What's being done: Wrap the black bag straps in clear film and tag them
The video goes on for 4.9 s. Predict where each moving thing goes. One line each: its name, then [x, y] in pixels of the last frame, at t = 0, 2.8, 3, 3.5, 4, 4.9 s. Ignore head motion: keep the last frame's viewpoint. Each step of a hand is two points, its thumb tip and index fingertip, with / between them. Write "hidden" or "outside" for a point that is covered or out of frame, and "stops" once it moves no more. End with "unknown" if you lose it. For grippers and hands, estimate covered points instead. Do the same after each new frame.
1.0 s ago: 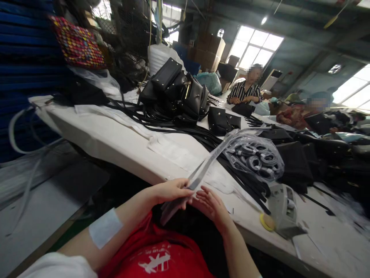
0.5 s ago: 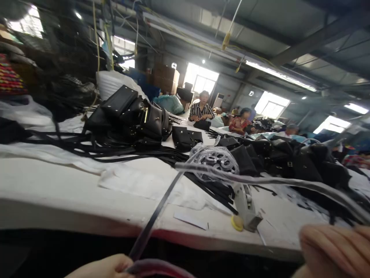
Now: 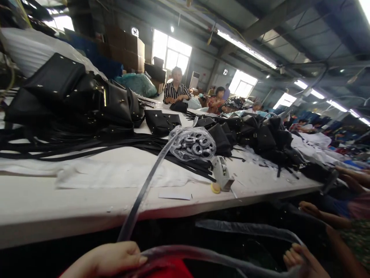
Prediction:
black strap in clear film: hidden [175, 214] [164, 206] [187, 217] [156, 180] [178, 209]

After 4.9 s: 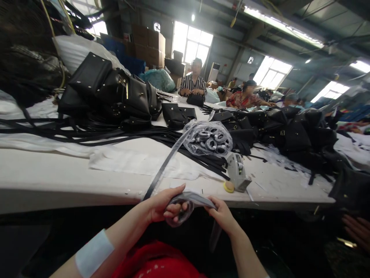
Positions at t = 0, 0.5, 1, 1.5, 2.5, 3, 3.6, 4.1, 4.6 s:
black strap in clear film: [186, 203] [194, 190] [200, 206] [208, 226] [186, 236] [193, 245] [178, 252] [178, 248] [178, 249]
white paper tag strip: hidden hidden hidden hidden hidden hidden [180, 190] [182, 187] [184, 182]
left hand: [185, 187]/[186, 212] [200, 176]/[204, 180] unknown
right hand: [206, 208]/[203, 207] [186, 217]/[179, 230] unknown

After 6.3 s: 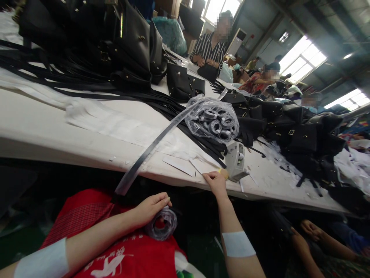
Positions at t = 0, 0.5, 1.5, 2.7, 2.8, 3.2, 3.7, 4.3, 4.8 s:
black strap in clear film: [162, 223] [162, 225] [156, 227] [160, 236] [159, 237] [165, 232] [158, 236] [172, 213] [180, 224]
white paper tag strip: [198, 168] [203, 164] [167, 230] [171, 218] [170, 217] [174, 218] [165, 221] [174, 207] [179, 219]
left hand: [172, 199]/[169, 207] [172, 205]/[168, 210] [166, 203]/[168, 210] [171, 219]/[162, 230] [171, 217]/[162, 227] [174, 224]/[167, 226] [171, 231]/[168, 226] [179, 208]/[179, 203] [184, 219]/[184, 215]
right hand: [205, 173]/[204, 177] [212, 171]/[211, 171] [170, 235]/[163, 226] [168, 215]/[166, 221] [169, 215]/[166, 220] [174, 221]/[173, 226] [175, 228]/[165, 220] [253, 180]/[251, 176] [251, 173]/[246, 175]

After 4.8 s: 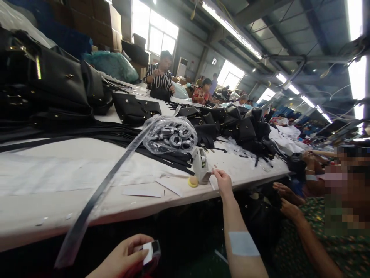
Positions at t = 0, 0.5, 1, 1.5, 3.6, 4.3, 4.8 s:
black strap in clear film: [149, 258] [142, 234] [129, 233] [129, 232] hidden hidden hidden
black strap in clear film: [110, 176] [110, 176] [110, 176] [110, 176] [110, 176] [85, 227] [205, 216]
white paper tag strip: [147, 253] [145, 233] [133, 231] [133, 230] hidden hidden hidden
left hand: [151, 249]/[155, 246] [149, 235]/[149, 226] [136, 232]/[136, 223] [134, 232]/[135, 223] [48, 235]/[47, 251] outside outside
right hand: [212, 171]/[210, 175] [181, 201]/[178, 206] [141, 232]/[134, 242] [138, 236]/[135, 247] [160, 151]/[160, 150] [118, 165]/[107, 174] unknown

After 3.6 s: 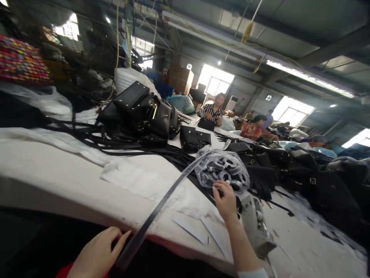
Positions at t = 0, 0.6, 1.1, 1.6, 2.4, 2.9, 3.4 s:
black strap in clear film: [164, 201] [158, 242] outside outside outside [207, 272] outside
left hand: [130, 232]/[123, 245] outside outside outside [162, 272]/outside unknown
right hand: [216, 188]/[215, 186] [182, 190]/[173, 195] unknown

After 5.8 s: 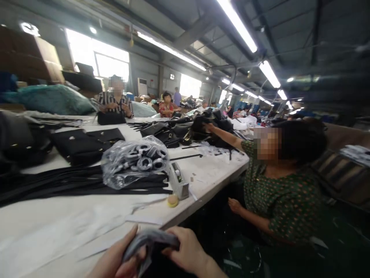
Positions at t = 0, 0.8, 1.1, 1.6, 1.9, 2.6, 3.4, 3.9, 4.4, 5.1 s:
black strap in clear film: [147, 241] [128, 268] outside outside outside outside outside outside outside outside
white paper tag strip: [147, 219] [147, 219] [147, 219] [147, 219] [147, 219] [140, 220] [143, 214] [132, 230] outside outside
left hand: [140, 228]/[145, 257] [129, 270]/outside [110, 251]/outside outside outside outside outside outside outside outside
right hand: [165, 256]/[165, 240] [145, 262]/[146, 261] [134, 269]/outside outside outside [146, 221]/[148, 216] [150, 217]/[151, 222] [138, 233]/[139, 242] outside outside

